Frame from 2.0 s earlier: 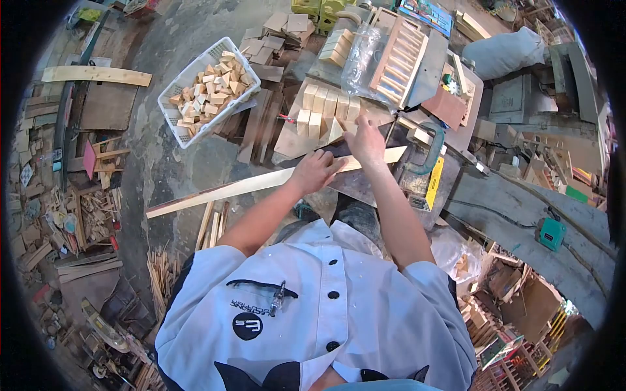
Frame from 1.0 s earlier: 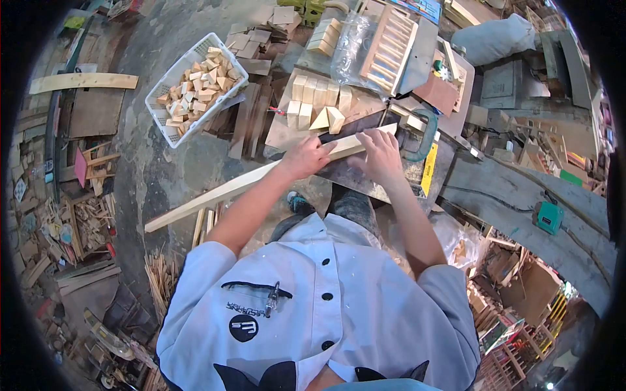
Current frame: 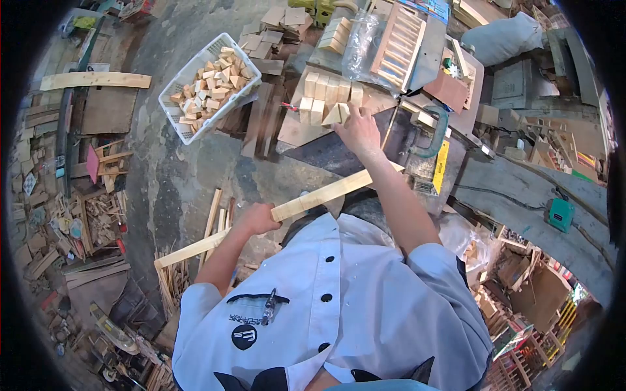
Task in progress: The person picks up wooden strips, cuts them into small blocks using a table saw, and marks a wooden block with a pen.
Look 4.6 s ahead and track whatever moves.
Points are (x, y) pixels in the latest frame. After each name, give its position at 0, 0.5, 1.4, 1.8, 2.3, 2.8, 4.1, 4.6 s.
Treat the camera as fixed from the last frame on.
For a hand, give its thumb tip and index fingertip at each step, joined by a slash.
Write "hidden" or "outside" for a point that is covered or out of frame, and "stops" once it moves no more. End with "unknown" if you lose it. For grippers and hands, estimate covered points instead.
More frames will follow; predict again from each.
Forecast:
long wooden strip: (284, 211) (276, 222) (278, 225) (276, 221) (280, 183) (288, 163) (299, 154) (318, 141)
left hand: (279, 226)/(273, 217) (278, 235)/(272, 225) (279, 237)/(272, 228) (276, 234)/(271, 225) (275, 201)/(266, 190) (286, 177)/(274, 167) (280, 176)/(270, 160) (338, 145)/(350, 128)
right hand: (335, 127)/(350, 106) (338, 119)/(334, 116) (336, 118)/(346, 107) (343, 125)/(352, 112) (382, 146)/(379, 132) (369, 137)/(387, 118) (379, 132)/(397, 112) (382, 131)/(398, 112)

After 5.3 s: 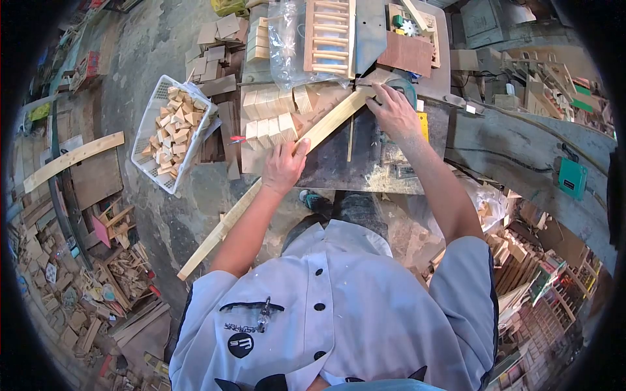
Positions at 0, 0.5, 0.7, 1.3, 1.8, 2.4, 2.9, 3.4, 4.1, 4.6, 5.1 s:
long wooden strip: (274, 170) (274, 167) (275, 164) (270, 143) (267, 132) (259, 171) (252, 191) (258, 205) (273, 221) (302, 242) (358, 223)
triangular wooden block: hidden hidden hidden hidden hidden (360, 87) (352, 132) (310, 133) (291, 137) (279, 160) (279, 160)
sliding saw table: (342, 119) (342, 117) (344, 115) (343, 93) (343, 78) (340, 107) (337, 117) stops
left hand: (301, 158)/(309, 140) (302, 155)/(308, 138) (302, 152)/(308, 134) (301, 130)/(307, 111) (302, 116)/(307, 96) (301, 143)/(306, 126) (300, 151)/(307, 135) (300, 176)/(302, 155) (279, 223)/(271, 215) (313, 239)/(298, 212) (160, 294)/(155, 280)
right hand: (379, 111)/(371, 98) (383, 108)/(371, 93) (382, 104)/(370, 90) (379, 80)/(372, 70) (382, 67)/(370, 56) (378, 94)/(370, 84) (370, 125)/(362, 112) (331, 126)/(340, 97) (296, 127)/(303, 108) (319, 239)/(328, 226) (394, 210)/(402, 195)

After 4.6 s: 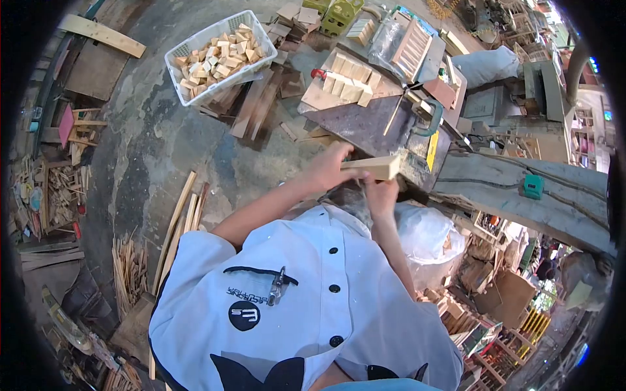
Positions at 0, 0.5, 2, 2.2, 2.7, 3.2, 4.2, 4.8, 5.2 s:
long wooden strip: (347, 169) (376, 189) (408, 181) stops
row of wooden blocks: (347, 89) (347, 89) (350, 98) (306, 76) (226, 34) hidden hidden hidden hidden
left hand: (354, 173)/(349, 146) (175, 130)/(213, 92) (333, 101)/(326, 93) (286, 78)/(276, 75) (215, 31)/(209, 32) (339, 63)/(332, 65) (212, 55)/(205, 55) (376, 53)/(377, 51) (435, 48)/(433, 67)
right hand: (363, 172)/(371, 167) (408, 185)/(414, 179) (367, 111)/(371, 114) (322, 91)/(330, 88) (261, 58)/(268, 54) (375, 85)/(383, 87) (282, 41)/(285, 39) (462, 153)/(462, 158) (432, 173)/(428, 178)

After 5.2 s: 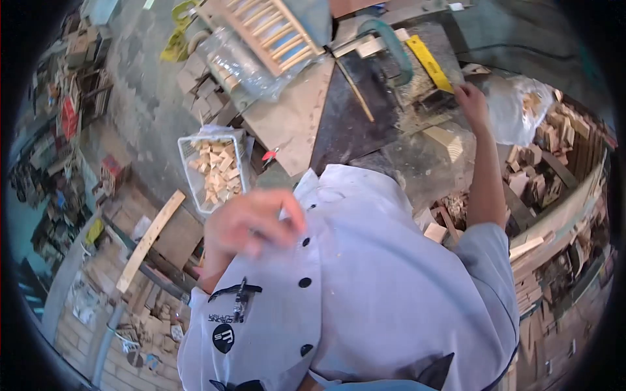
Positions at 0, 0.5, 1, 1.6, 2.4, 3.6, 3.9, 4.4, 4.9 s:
black pen: (240, 299) (236, 300) (313, 164) outside outside outside outside outside (411, 9)
left hand: (261, 253)/(291, 245) (198, 348)/(210, 352) (292, 162)/(292, 122) (389, 7)/outside (390, 11)/outside (388, 11)/outside (389, 11)/outside (387, 12)/outside outside
right hand: (454, 88)/(456, 89) (420, 185)/(422, 183) (300, 215)/(304, 194) outside outside outside outside outside (402, 28)/(398, 34)

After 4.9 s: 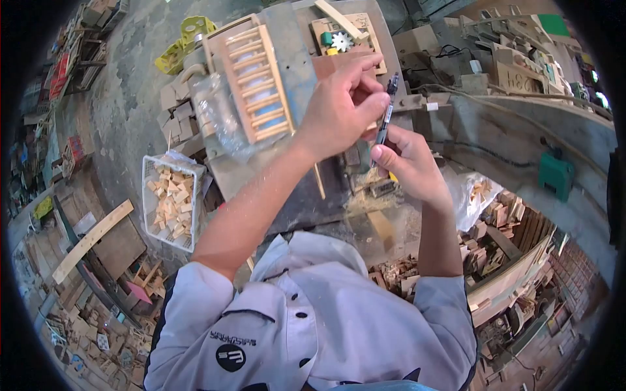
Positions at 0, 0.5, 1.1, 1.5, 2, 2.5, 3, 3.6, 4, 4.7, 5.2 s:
long wooden strip: (381, 228) (381, 228) (381, 228) (381, 228) (381, 228) (381, 228) (381, 228) (381, 228) (376, 243) (364, 270) (316, 268)
black pen: (386, 115) (302, 206) (285, 354) (284, 376) (274, 376) (233, 360) hidden hidden hidden hidden (288, 336)
left hand: (383, 98)/(378, 59) (268, 288)/(260, 263) (236, 389)/(234, 378) (241, 380)/(241, 375) (238, 382)/(234, 380) (235, 380)/(232, 378) (233, 379)/(232, 379) (248, 381)/(245, 374) (245, 273)/(248, 269) (278, 299)/(270, 275) (265, 297)/(252, 286)
right hand: (370, 147)/(365, 145) (264, 300)/(268, 287) outside/(228, 389) outside outside outside (251, 390)/(249, 389) (265, 379)/(254, 373) (355, 221)/(365, 201) outside outside

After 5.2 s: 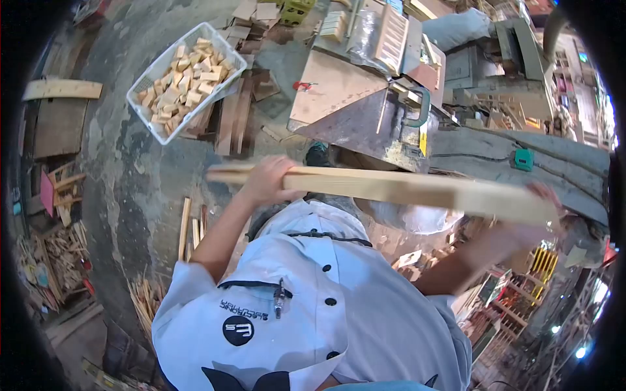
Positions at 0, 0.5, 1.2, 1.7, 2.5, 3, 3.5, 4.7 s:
long wooden strip: (362, 183) (284, 160) (291, 145) (294, 145) (313, 131) (308, 131) (304, 123) (312, 96)
sliding saw table: (372, 106) (372, 106) (372, 106) (372, 106) (372, 106) (376, 102) (376, 97) (382, 77)
left hand: (299, 191)/(294, 167) (252, 193)/(238, 183) (257, 178)/(245, 168) (263, 174)/(250, 164) (354, 116)/(366, 103) (357, 114)/(369, 101) unknown
right hand: (559, 230)/(557, 206) (384, 104)/(384, 106) (375, 100)/(382, 104) (378, 99)/(383, 103) (386, 105)/(390, 105) (407, 104)/(401, 94) (408, 98)/(400, 89) (411, 82)/(403, 71)

